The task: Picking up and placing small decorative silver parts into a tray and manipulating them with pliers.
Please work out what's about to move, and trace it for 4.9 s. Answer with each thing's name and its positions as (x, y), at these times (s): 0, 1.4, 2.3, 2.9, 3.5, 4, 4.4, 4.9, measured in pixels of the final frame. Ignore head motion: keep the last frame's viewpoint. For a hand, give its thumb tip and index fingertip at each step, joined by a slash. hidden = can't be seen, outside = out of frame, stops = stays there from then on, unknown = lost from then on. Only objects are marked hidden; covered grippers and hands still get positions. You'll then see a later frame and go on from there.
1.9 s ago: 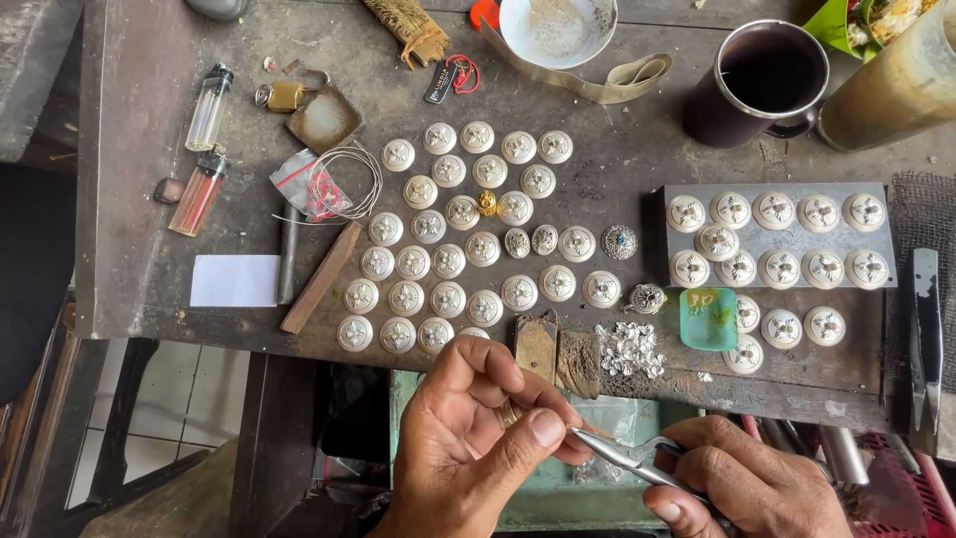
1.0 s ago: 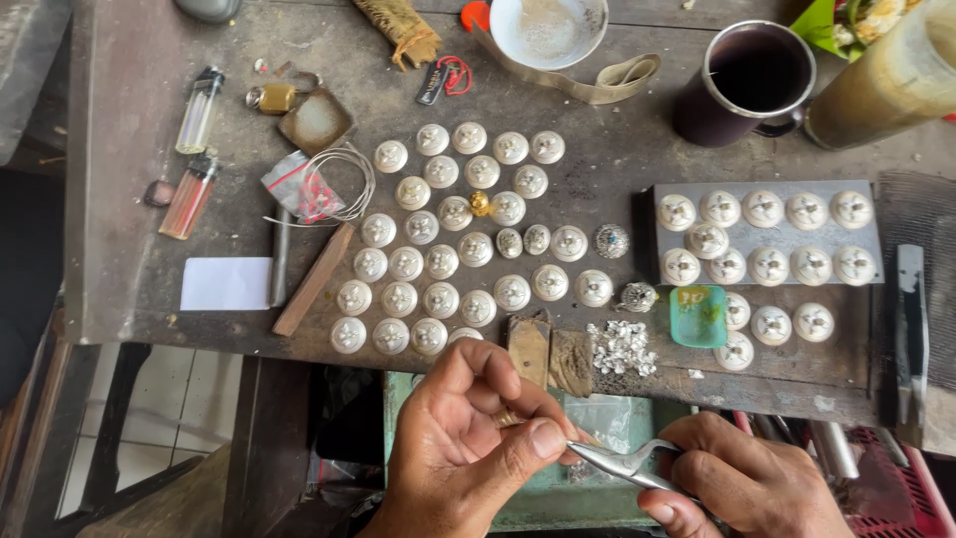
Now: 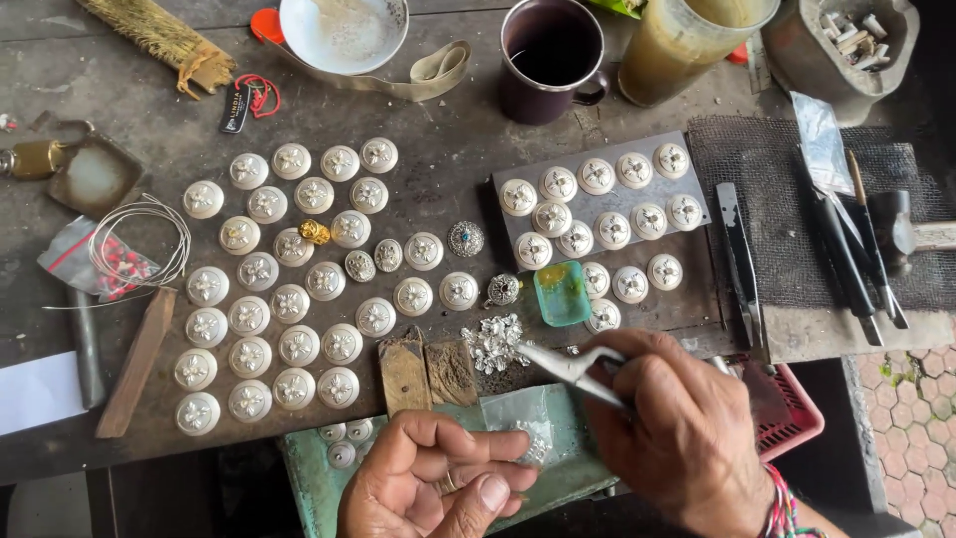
steel needle-nose pliers: (578, 374) (591, 421) (506, 451) (516, 453) (524, 456) (523, 469) (520, 475) (555, 513)
left hand: (502, 476)/(472, 459) (484, 492)/(445, 470) (365, 469)/(330, 464) (374, 470)/(339, 464) (383, 475)/(348, 457) (397, 483)/(351, 466) (403, 487)/(358, 470) (440, 488)/(404, 476)
right hand: (578, 371)/(630, 398) (505, 457)/(583, 509) (527, 495)/(539, 458) (537, 489)/(555, 461) (544, 488)/(558, 460) (548, 498)/(562, 472) (545, 505)/(562, 475) (500, 521)/outside

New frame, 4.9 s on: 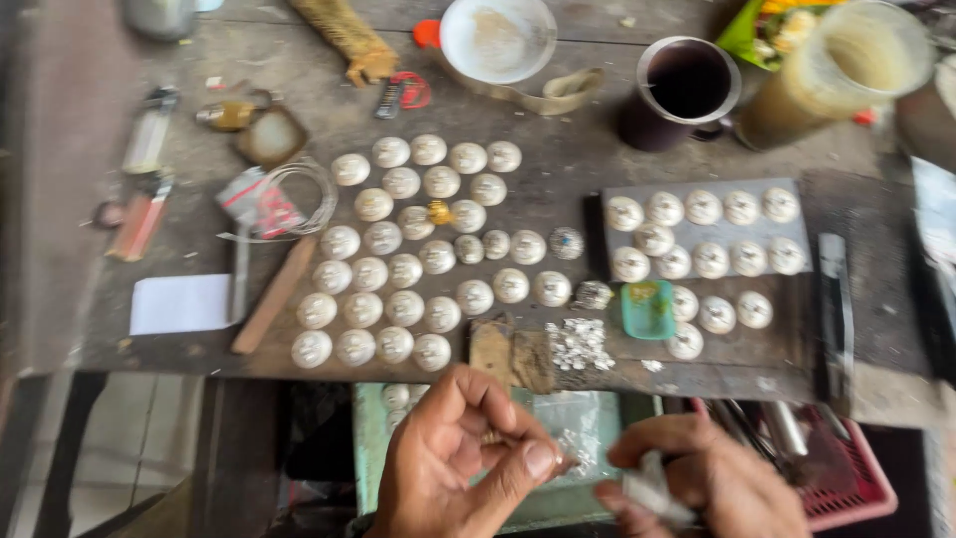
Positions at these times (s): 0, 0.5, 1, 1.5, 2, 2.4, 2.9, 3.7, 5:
steel needle-nose pliers: (651, 490) (648, 471) (663, 374) (619, 367) (684, 440) (624, 520) (610, 485) (595, 446) (598, 456)
left hand: (545, 446)/(507, 432) (585, 461)/(554, 441) (584, 465)/(562, 454) (590, 476)/(568, 463) (576, 460)/(553, 447) (572, 469)/(535, 444) (553, 442)/(516, 426) (516, 421)/(485, 411) (530, 440)/(488, 416)
right hand: (597, 487)/(684, 521) (668, 451)/(678, 463) (661, 376)/(699, 406) (636, 380)/(659, 393) (623, 430)/(676, 466) (590, 479)/(649, 536) (593, 477)/(593, 454) (634, 484)/(634, 441) (674, 436)/(653, 481)

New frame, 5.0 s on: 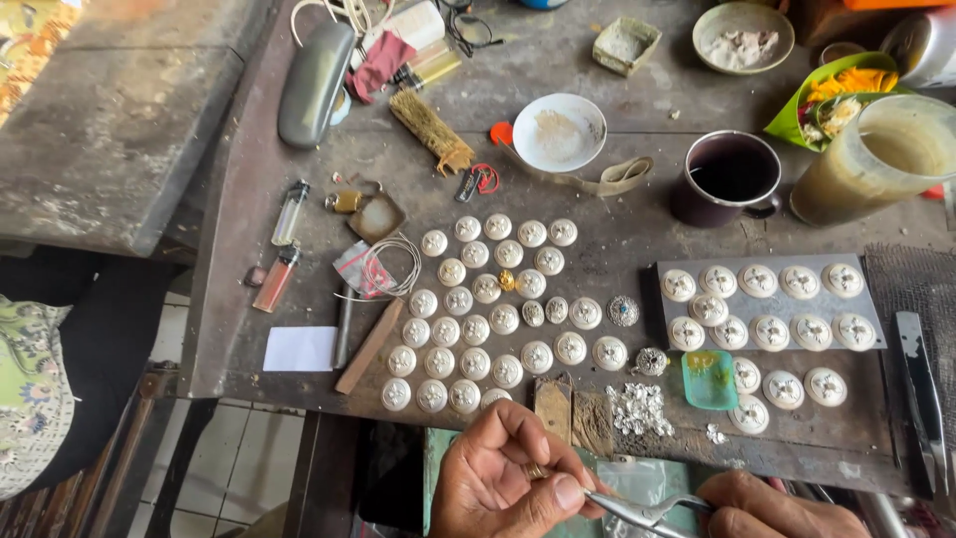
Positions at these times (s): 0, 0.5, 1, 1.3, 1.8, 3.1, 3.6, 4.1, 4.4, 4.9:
steel needle-nose pliers: (650, 517) (661, 532) outside outside (728, 439) (717, 427) outside outside (668, 515) (622, 499)
left hand: (577, 484)/(540, 460) (591, 489)/(550, 469) (628, 528)/(594, 511) (637, 526)/(599, 512) (636, 534)/(608, 518) (638, 531)/(614, 522) (627, 508)/(598, 500) (628, 529)/(592, 496) (592, 496)/(553, 476) (540, 459)/(497, 446)

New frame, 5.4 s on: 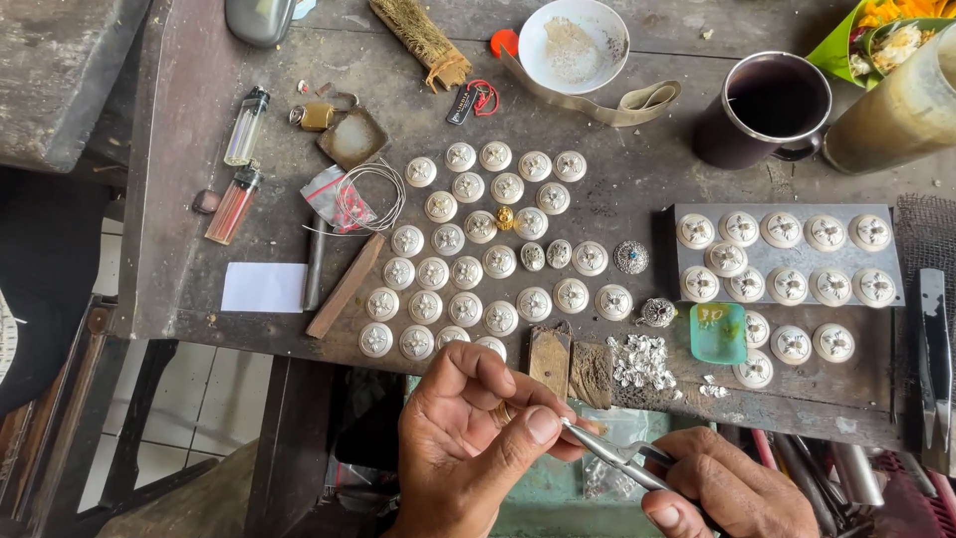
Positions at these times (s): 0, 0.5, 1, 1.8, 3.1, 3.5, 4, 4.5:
steel needle-nose pliers: (629, 465) (629, 466) (630, 476) (699, 531) (645, 443) (645, 437) (711, 523) (704, 537)
left hand: (548, 418)/(506, 398) (549, 418)/(501, 397) (558, 433)/(510, 404) (626, 479)/(584, 458) (631, 485)/(606, 469) (636, 486)/(618, 470) (642, 480)/(606, 467) (622, 487)/(587, 463)
right hand: (653, 497)/(659, 484) (650, 493)/(666, 496) (653, 494)/(679, 505) (647, 494)/outside (727, 449)/(720, 466) (742, 453)/(726, 466) (715, 511)/outside (667, 526)/outside

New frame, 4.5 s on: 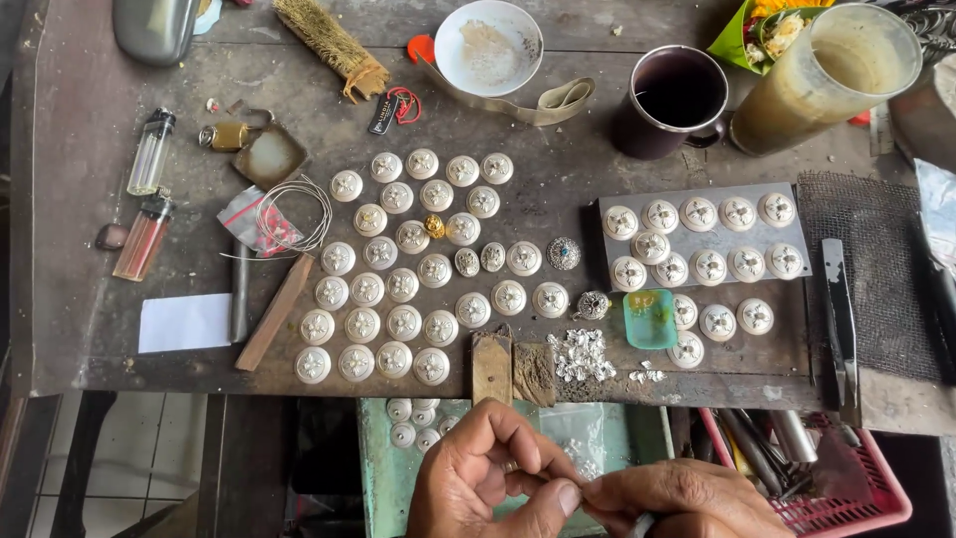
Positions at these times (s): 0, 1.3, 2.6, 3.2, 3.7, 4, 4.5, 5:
steel needle-nose pliers: (641, 526) (581, 456) (583, 469) (640, 525) (634, 447) (655, 385) (771, 390) (853, 385)
left hand: (566, 485)/(529, 466) (481, 427)/(438, 422) (495, 445)/(445, 431) (563, 479)/(526, 471) (575, 489)/(549, 469) (583, 476)/(554, 476) (608, 511)/(583, 514) (614, 528)/(591, 520)
right hand: (605, 521)/outside (594, 485)/(610, 467) (605, 490)/(632, 482) (645, 514)/(611, 486) (664, 435)/(687, 458) (677, 391)/(717, 428) (767, 386)/(803, 442) (821, 366)/(853, 430)

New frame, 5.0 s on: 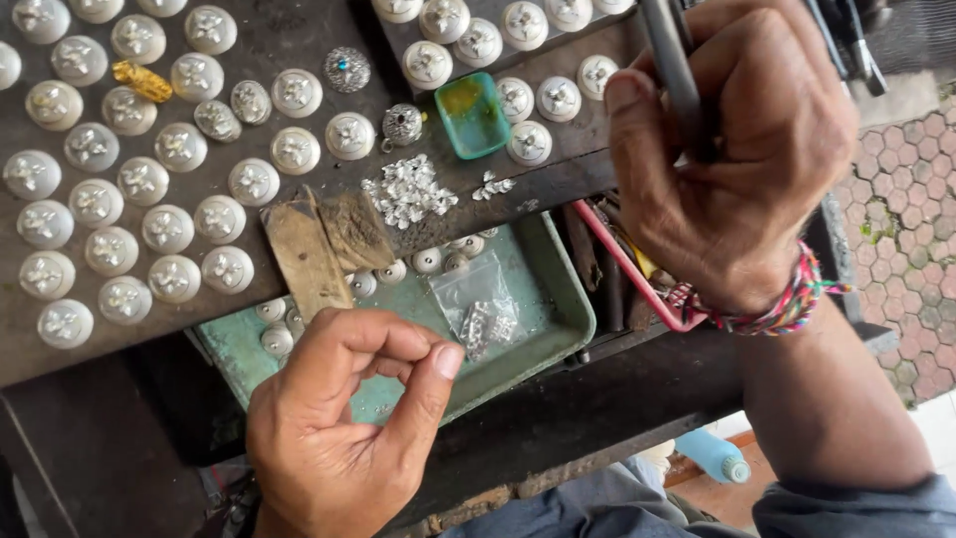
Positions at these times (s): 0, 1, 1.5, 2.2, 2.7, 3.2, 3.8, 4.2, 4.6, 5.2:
steel needle-nose pliers: (671, 60) (692, 79) (705, 88) (771, 118) outside (608, 8) (523, 198) (520, 201) (513, 195) (442, 281)
left hand: (450, 351)/(421, 352) (450, 328)/(434, 347) (393, 314)/(362, 326) (362, 334)/(334, 359) (417, 371)/(387, 375) (383, 316)/(351, 324) (399, 278)/(380, 334) (398, 278)/(377, 338) (387, 293)/(366, 329) (248, 278)/(249, 268)
right hand: (633, 56)/(682, 121) (654, 39)/(705, 113) (664, 46)/(699, 112) (766, 125)/(771, 174) (854, 106)/(730, 132) (607, 93)/(580, 140) (549, 213)/(595, 229) (545, 221)/(600, 233) (543, 217)/(598, 233) (475, 273)/(505, 239)

